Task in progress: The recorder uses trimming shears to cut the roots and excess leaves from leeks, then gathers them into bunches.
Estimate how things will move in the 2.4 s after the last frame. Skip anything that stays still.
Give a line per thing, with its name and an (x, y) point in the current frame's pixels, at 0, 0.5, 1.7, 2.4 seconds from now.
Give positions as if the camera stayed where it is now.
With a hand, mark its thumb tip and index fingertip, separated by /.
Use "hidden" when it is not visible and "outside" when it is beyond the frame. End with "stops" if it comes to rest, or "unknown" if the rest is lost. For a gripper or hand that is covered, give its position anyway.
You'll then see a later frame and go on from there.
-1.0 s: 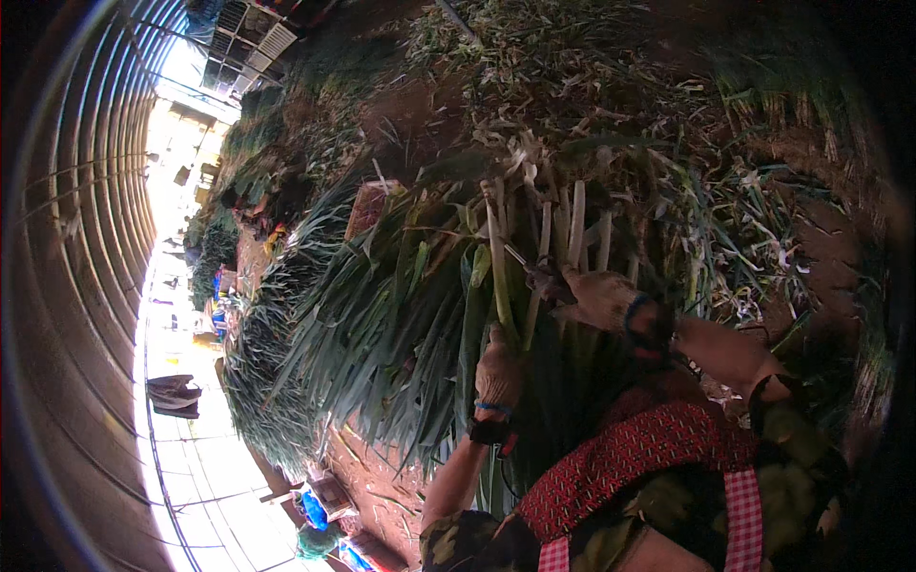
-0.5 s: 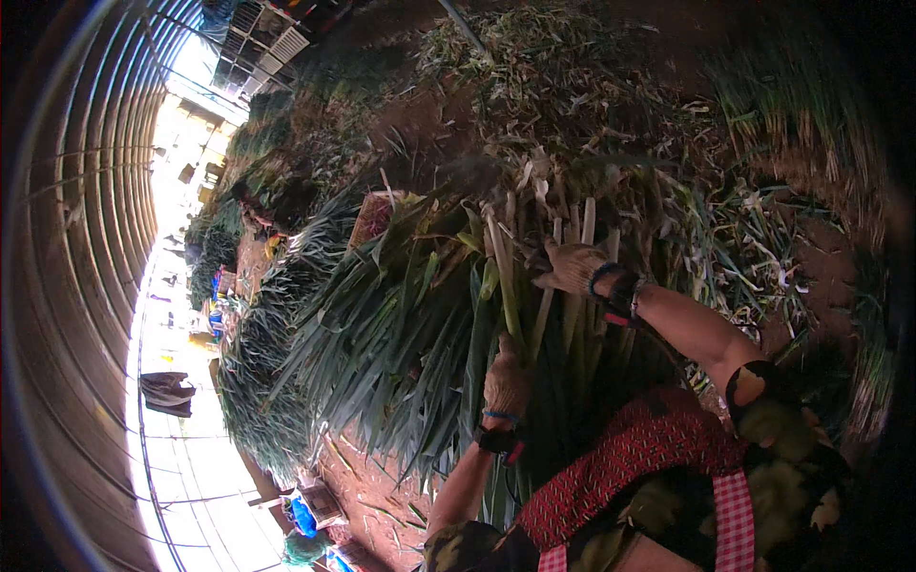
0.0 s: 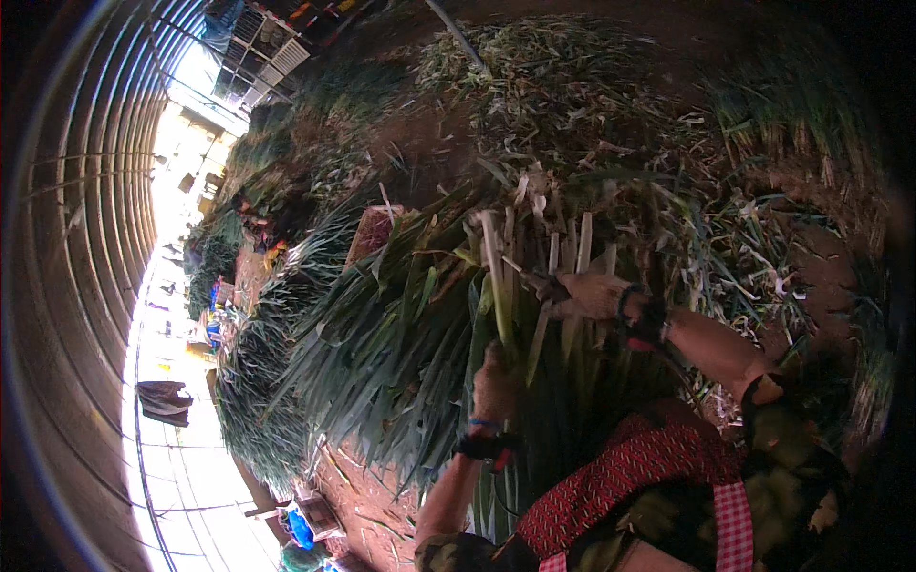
trimming shears: (535, 282) (593, 288) (531, 255) (570, 268)
leek with white stalk and green leaves: (505, 323) (500, 320) (389, 397) (389, 397)
left hand: (516, 362)/(498, 344) (542, 330)/(530, 307) (556, 262)/(557, 262) (521, 269)/(511, 259)
right hand: (559, 304)/(567, 271) (611, 341)/(605, 295) (563, 328)/(566, 267) (598, 338)/(582, 289)

